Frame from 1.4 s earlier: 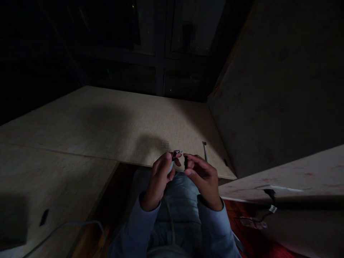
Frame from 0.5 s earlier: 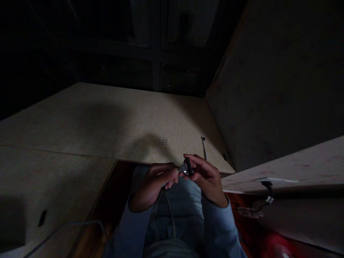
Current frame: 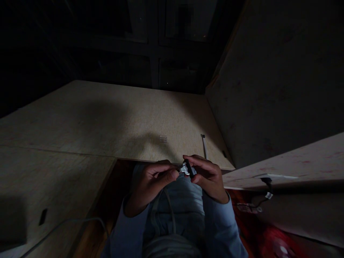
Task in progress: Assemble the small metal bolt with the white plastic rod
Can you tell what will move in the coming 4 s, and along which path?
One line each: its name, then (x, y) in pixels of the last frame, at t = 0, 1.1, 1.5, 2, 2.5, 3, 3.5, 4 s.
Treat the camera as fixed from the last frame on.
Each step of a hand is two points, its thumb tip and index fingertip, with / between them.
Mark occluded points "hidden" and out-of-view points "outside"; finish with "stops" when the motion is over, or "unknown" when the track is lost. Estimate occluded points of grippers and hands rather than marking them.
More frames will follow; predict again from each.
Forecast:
metal razor handle: (178, 171) (179, 170) (177, 168) (179, 169) (178, 167) (165, 153) (177, 156) (186, 159)
dark razor blade cartridge: (190, 168) (188, 167) (186, 165) (189, 167) (188, 164) (172, 144) (180, 143) (188, 147)
left hand: (180, 172)/(178, 181) (182, 173)/(185, 174) (182, 170)/(183, 171) (181, 169)/(177, 182) (181, 164)/(178, 178) (165, 154)/(169, 153) (180, 158)/(177, 152) (186, 165)/(185, 156)
right hand: (191, 181)/(185, 158) (189, 178)/(183, 158) (187, 175)/(183, 157) (191, 177)/(185, 159) (189, 174)/(186, 157) (200, 157)/(200, 159) (181, 161)/(180, 160) (187, 158)/(188, 160)

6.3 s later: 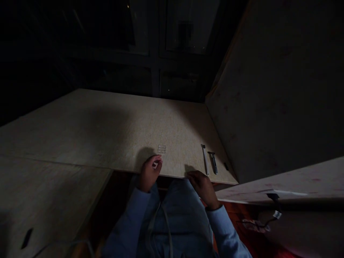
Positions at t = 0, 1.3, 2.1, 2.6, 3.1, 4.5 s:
clear plastic cartridge case: (162, 149) (192, 156) hidden hidden hidden hidden
left hand: (161, 161)/(162, 157) (184, 161)/(190, 150) (176, 160)/(179, 159) (175, 160)/(178, 160) (174, 159)/(176, 159) (172, 158)/(175, 158)
right hand: (189, 176)/(186, 175) (186, 159)/(189, 152) (220, 156)/(220, 155) (221, 156)/(221, 156) (178, 164)/(174, 161) (178, 164)/(175, 163)

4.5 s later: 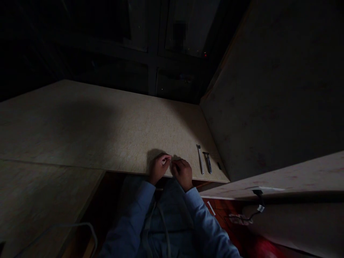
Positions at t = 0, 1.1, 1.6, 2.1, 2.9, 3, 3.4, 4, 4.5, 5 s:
metal razor handle: (209, 164) (209, 164) (209, 164) (210, 160) (161, 155) (161, 158) (162, 158) (167, 164) stops
dark razor blade cartridge: (206, 153) (206, 153) (206, 153) (203, 151) (161, 144) (163, 145) (167, 149) (174, 158) stops
left hand: (169, 159)/(172, 158) (169, 158)/(172, 158) (170, 159)/(172, 158) (169, 159)/(172, 158) (162, 152)/(164, 149) (162, 152)/(164, 149) (165, 153)/(167, 154) (172, 157)/(169, 165) stops
right hand: (174, 164)/(171, 163) (173, 165)/(170, 163) (189, 164)/(185, 162) (208, 162)/(207, 163) (165, 165)/(164, 159) (167, 166)/(165, 161) (167, 167)/(165, 165) (174, 162)/(172, 155) (175, 165)/(174, 156) (176, 166)/(173, 157)

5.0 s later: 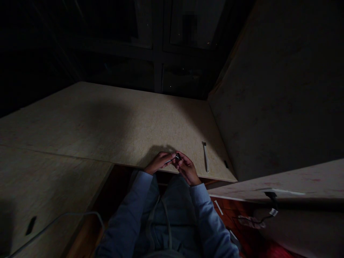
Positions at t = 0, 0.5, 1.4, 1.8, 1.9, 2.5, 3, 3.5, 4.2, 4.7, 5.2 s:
metal razor handle: (171, 161) (171, 159) (171, 161) (172, 161) (171, 161) (172, 161) (172, 161) (172, 160) (164, 157) stops
dark razor blade cartridge: (178, 156) (179, 156) (178, 158) (179, 158) (179, 158) (179, 158) (178, 157) (179, 157) (171, 149) stops
left hand: (175, 154)/(174, 163) (174, 153)/(174, 161) (175, 155)/(174, 163) (175, 156)/(175, 164) (175, 156)/(175, 164) (175, 157)/(174, 165) (174, 156)/(171, 164) (174, 155)/(173, 163) (166, 149)/(169, 157) stops
right hand: (179, 162)/(177, 153) (180, 162)/(179, 153) (178, 163)/(177, 153) (178, 164)/(177, 154) (178, 164)/(177, 154) (178, 166)/(177, 154) (177, 164)/(177, 154) (178, 162)/(178, 153) (184, 168)/(183, 159) (226, 166)/(224, 165) (223, 165)/(222, 164)

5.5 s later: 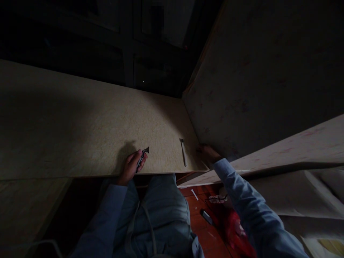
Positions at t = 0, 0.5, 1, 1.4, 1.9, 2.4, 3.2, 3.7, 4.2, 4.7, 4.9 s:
dark razor blade cartridge: (198, 150) hidden hidden hidden (193, 148) (189, 151) (189, 151) (189, 151) (190, 150) stops
right hand: (198, 152)/(197, 151) (197, 147)/(194, 147) (197, 147)/(194, 148) (196, 147)/(195, 149) (195, 149)/(191, 150) (188, 154)/(187, 153) (189, 154)/(188, 153) (191, 154)/(187, 154) (192, 153)/(188, 148) (194, 151)/(193, 149) (196, 151)/(195, 150)

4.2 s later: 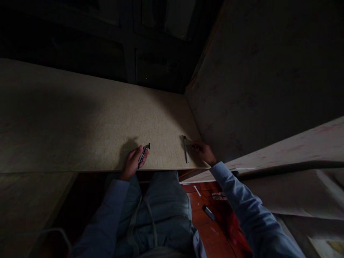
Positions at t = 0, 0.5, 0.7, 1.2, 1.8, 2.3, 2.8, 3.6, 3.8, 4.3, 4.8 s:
metal razor handle: (142, 156) (142, 155) (142, 155) (142, 155) (142, 155) (142, 155) (142, 156) (142, 155) (142, 156) (137, 152) (129, 149)
dark razor blade cartridge: (149, 145) (149, 145) (149, 145) (149, 145) (149, 146) (149, 146) (149, 146) (149, 146) (148, 146) (140, 140) (131, 143)
dark razor blade cartridge: (192, 147) (193, 148) (194, 148) (193, 147) (191, 148) (191, 147) (192, 150) (178, 148) (174, 148) (164, 147) (144, 148)
clear plastic cartridge case: hidden hidden hidden hidden hidden hidden hidden (193, 149) (191, 148) (163, 147) (143, 147)
left hand: (143, 146)/(147, 153) (143, 146)/(148, 153) (143, 146)/(148, 153) (143, 146)/(148, 153) (143, 146)/(148, 153) (142, 146)/(147, 153) (143, 146)/(147, 153) (143, 146)/(147, 154) (141, 146)/(147, 153) (138, 145)/(141, 148) (132, 146)/(134, 148)
right hand: (194, 149)/(190, 145) (196, 147)/(195, 146) (198, 147)/(197, 146) (192, 150)/(192, 149) (191, 152)/(188, 149) (192, 151)/(189, 149) (195, 153)/(191, 153) (192, 154)/(190, 146) (193, 153)/(190, 145) (165, 152)/(163, 143) (145, 153)/(142, 143)

